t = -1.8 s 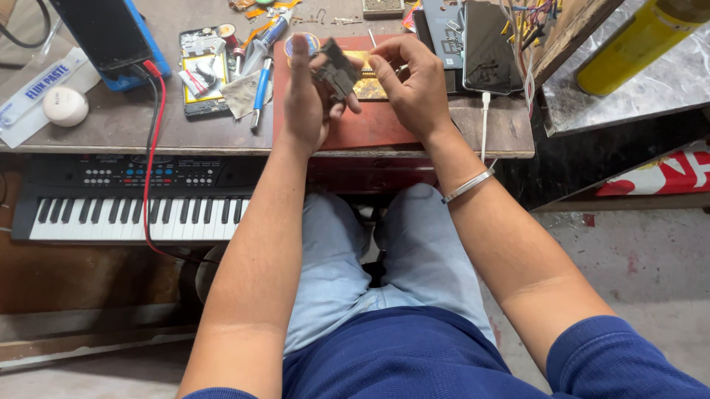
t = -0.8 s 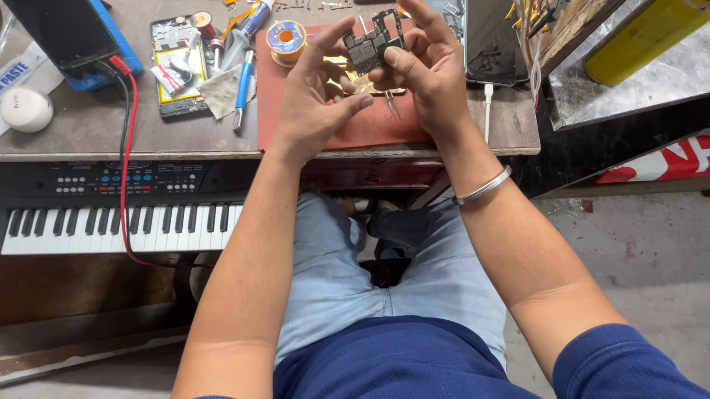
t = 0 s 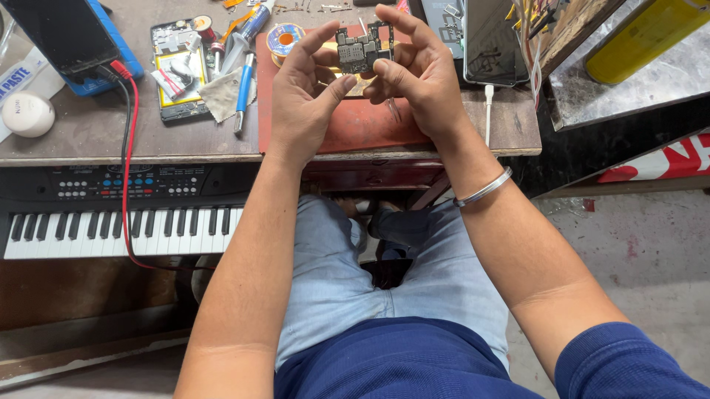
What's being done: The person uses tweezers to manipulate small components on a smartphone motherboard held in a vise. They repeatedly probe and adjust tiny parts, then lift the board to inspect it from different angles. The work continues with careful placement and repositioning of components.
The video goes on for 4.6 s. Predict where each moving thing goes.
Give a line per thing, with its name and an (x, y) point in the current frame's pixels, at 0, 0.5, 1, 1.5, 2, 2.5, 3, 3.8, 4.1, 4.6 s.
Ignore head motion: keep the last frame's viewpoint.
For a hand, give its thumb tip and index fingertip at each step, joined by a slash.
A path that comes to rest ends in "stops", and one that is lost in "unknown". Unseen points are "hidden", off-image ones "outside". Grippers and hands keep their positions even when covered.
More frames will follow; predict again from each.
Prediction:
right hand: (378, 66)/(382, 10) (369, 77)/(375, 12) (367, 75)/(371, 15) (369, 73)/(379, 8) (371, 70)/(379, 9) (372, 69)/(374, 17) (370, 70)/(372, 18) (366, 77)/(375, 16) stops

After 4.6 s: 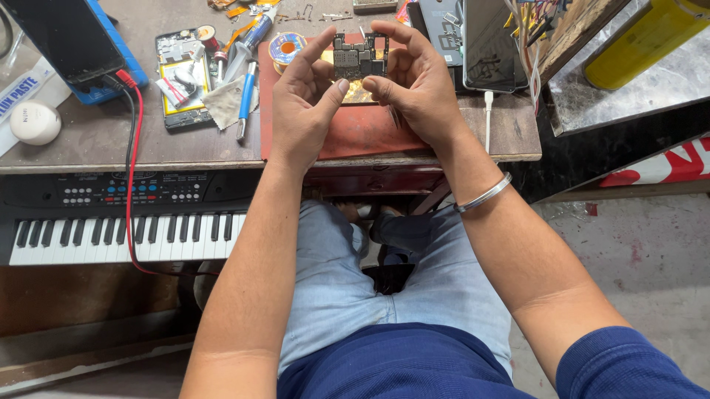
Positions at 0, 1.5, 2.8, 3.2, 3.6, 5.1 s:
black smartphone motherboard: (359, 58) (329, 64) (317, 57) (330, 61) (357, 59) (361, 63)
left hand: (355, 74)/(337, 8) (321, 87)/(303, 36) (325, 55)/(295, 11) (334, 61)/(310, 12) (351, 61)/(341, 7) (358, 74)/(342, 18)
right hand: (364, 85)/(373, 26) (336, 93)/(343, 30) (307, 70)/outside (323, 75)/(326, 6) (353, 82)/(361, 21) (365, 72)/(365, 26)

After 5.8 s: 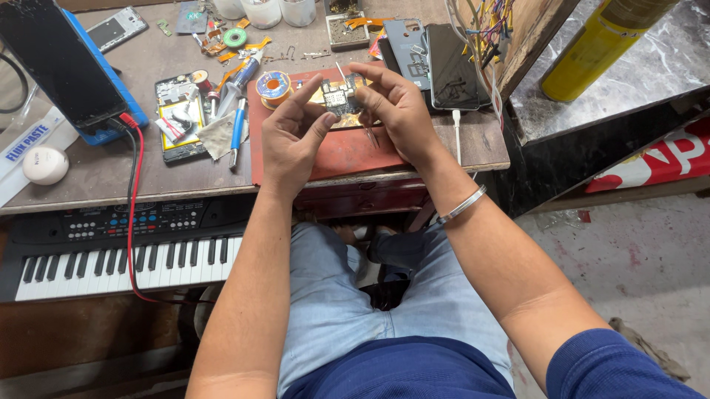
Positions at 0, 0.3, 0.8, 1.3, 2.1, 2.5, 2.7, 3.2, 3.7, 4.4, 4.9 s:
right hand: (355, 93)/(347, 64) (362, 96)/(347, 62) (365, 94)/(348, 63) (357, 97)/(347, 66) (372, 100)/(349, 61) (354, 98)/(347, 62) (367, 93)/(349, 59) (357, 90)/(348, 62) (355, 92)/(345, 65) (364, 88)/(349, 68) (365, 87)/(351, 73)

